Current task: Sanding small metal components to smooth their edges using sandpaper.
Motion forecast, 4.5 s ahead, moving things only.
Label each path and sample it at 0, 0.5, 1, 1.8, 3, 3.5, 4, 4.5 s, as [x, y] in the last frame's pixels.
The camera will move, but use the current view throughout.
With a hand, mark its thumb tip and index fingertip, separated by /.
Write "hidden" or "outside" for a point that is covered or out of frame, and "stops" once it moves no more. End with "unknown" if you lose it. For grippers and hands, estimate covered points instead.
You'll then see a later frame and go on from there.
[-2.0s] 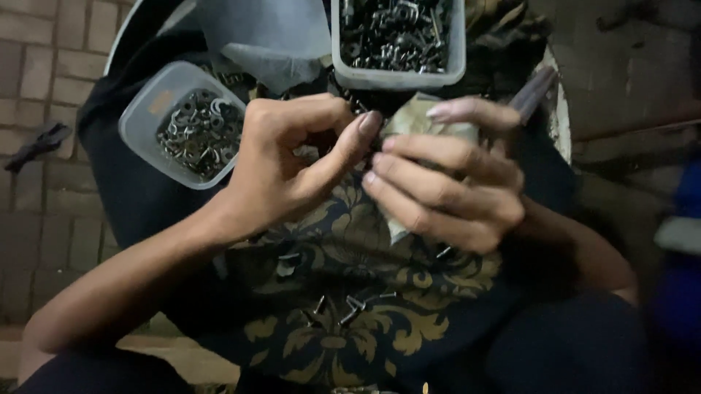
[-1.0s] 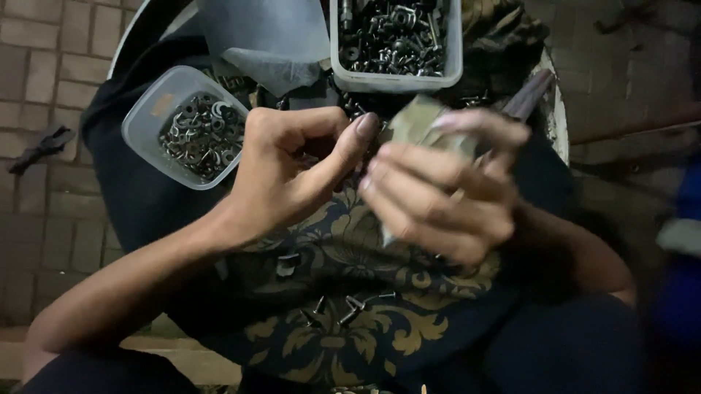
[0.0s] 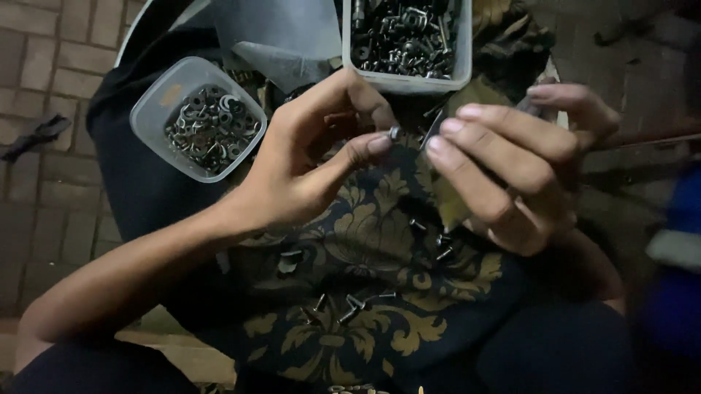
small piece of grey sandpaper with olive backing: [451, 164] [457, 143] [450, 141] [426, 158] [411, 148] [405, 157] [445, 99] [427, 88]
small silver screw: [393, 134] [399, 147] [395, 150] [392, 147] [388, 146] [388, 149] [394, 155] [387, 96]
left hand: [388, 139]/[387, 134] [391, 147]/[394, 144] [387, 146]/[388, 143] [385, 144]/[389, 138] [383, 138]/[381, 141] [383, 143]/[382, 142] [386, 148]/[393, 148] [377, 101]/[371, 99]
right hand: [432, 136]/[432, 145] [404, 152]/[405, 169] [397, 165]/[398, 181] [394, 190]/[407, 173] [407, 199]/[398, 159] [404, 204]/[397, 165] [433, 146]/[441, 92] [428, 75]/[436, 51]

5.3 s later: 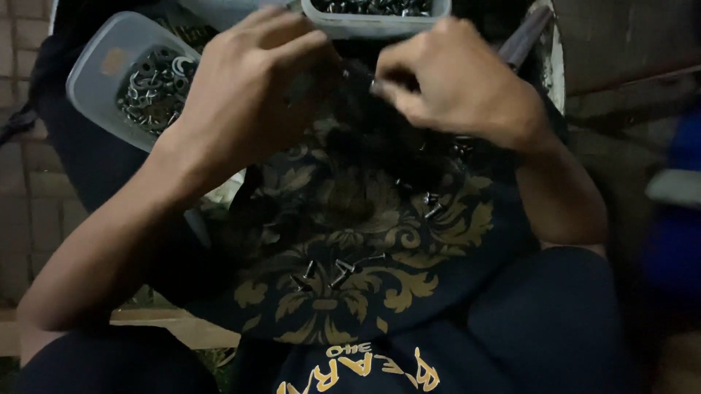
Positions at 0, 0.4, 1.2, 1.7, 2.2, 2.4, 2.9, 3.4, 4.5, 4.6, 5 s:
small piece of grey sandpaper with olive backing: [353, 82] [352, 82] [355, 92] [357, 92] [374, 144] [381, 147] [362, 136] [361, 132] [384, 139] [388, 139] [365, 131]
small silver screw: [373, 84] [377, 84] [383, 85] [376, 76] [384, 43] [385, 46] [374, 121] [362, 103] [382, 118] hidden hidden
left hand: [335, 67]/[331, 68] [335, 112]/[330, 108] [331, 104]/[338, 108] [333, 98]/[343, 95] [333, 199]/[374, 154] [342, 182]/[377, 160] [352, 203]/[370, 178] [333, 202]/[370, 165] [347, 184]/[371, 153] [356, 176]/[371, 154] [328, 107]/[315, 115]
right hand: [376, 87]/[376, 80] [373, 89]/[379, 64] [381, 82]/[387, 70] [374, 78]/[383, 65] [379, 52]/[394, 45] [384, 54]/[395, 40] [369, 124]/[365, 115] [368, 98]/[372, 93] [379, 119]/[386, 110] [382, 117]/[385, 109] [386, 116]/[388, 108]

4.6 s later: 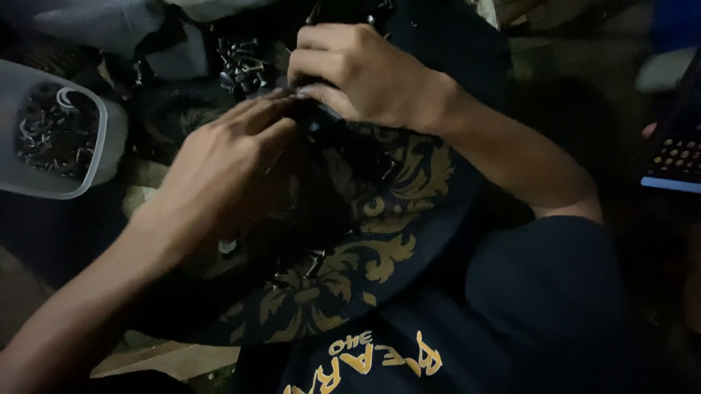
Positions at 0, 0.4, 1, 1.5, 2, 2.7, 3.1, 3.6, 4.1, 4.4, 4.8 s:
small piece of grey sandpaper with olive backing: [309, 112] [285, 110] [293, 106] [289, 104] [310, 103] [304, 104] [299, 106] [299, 105] stops
left hand: [288, 160]/[296, 132] [233, 96]/[219, 109] [254, 107]/[264, 99] [273, 118]/[269, 108] [286, 130]/[297, 99] [276, 124]/[287, 101] [279, 145]/[308, 90] [277, 132]/[295, 97] [291, 135]/[284, 127] [293, 141]/[287, 116] [292, 140]/[284, 120]
right hand: [297, 89]/[295, 80] [303, 87]/[298, 79] [306, 90]/[302, 79] [306, 85]/[308, 74] [310, 73]/[318, 60] [315, 78]/[318, 61] [314, 78]/[316, 65] [315, 76]/[319, 61] [312, 80]/[318, 68] [314, 78]/[320, 66] [314, 84]/[315, 70]

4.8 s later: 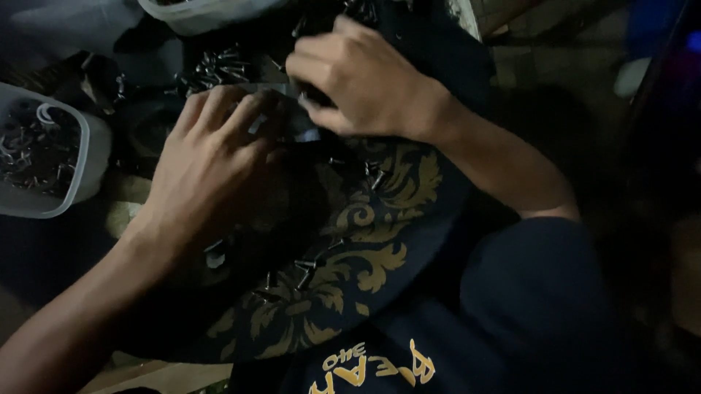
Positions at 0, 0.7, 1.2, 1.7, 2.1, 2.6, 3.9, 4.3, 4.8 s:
left hand: [280, 152]/[272, 133] [281, 152]/[278, 125] [283, 150]/[279, 119] [282, 152]/[277, 121] [278, 147]/[276, 115] [281, 153]/[284, 117] [275, 152]/[279, 117] [270, 149]/[281, 112] [276, 155]/[282, 119]

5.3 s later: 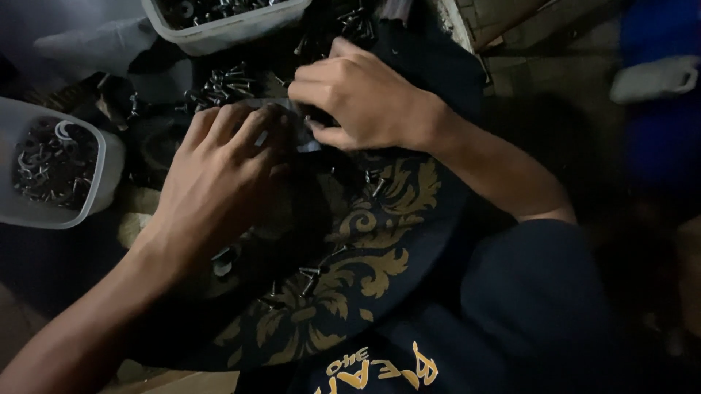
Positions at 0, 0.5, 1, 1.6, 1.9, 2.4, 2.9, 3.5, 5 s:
left hand: [277, 165]/[286, 140] [281, 166]/[287, 131] [282, 165]/[290, 131] [280, 163]/[291, 130] [284, 163]/[291, 125] [270, 160]/[280, 129] [279, 164]/[285, 129] [273, 165]/[282, 135] [276, 165]/[284, 138]

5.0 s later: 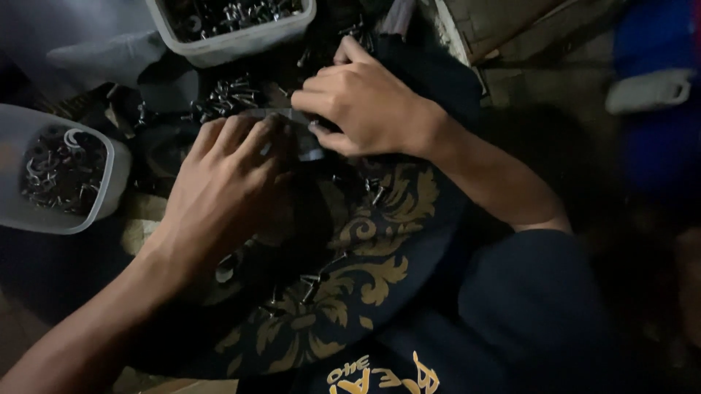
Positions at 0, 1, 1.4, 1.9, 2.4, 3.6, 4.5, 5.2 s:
left hand: [278, 173]/[286, 146] [282, 174]/[288, 133] [283, 170]/[288, 138] [286, 175]/[289, 134] [282, 171]/[290, 131] [282, 173]/[290, 140] [284, 177]/[294, 137] [284, 175]/[287, 134]

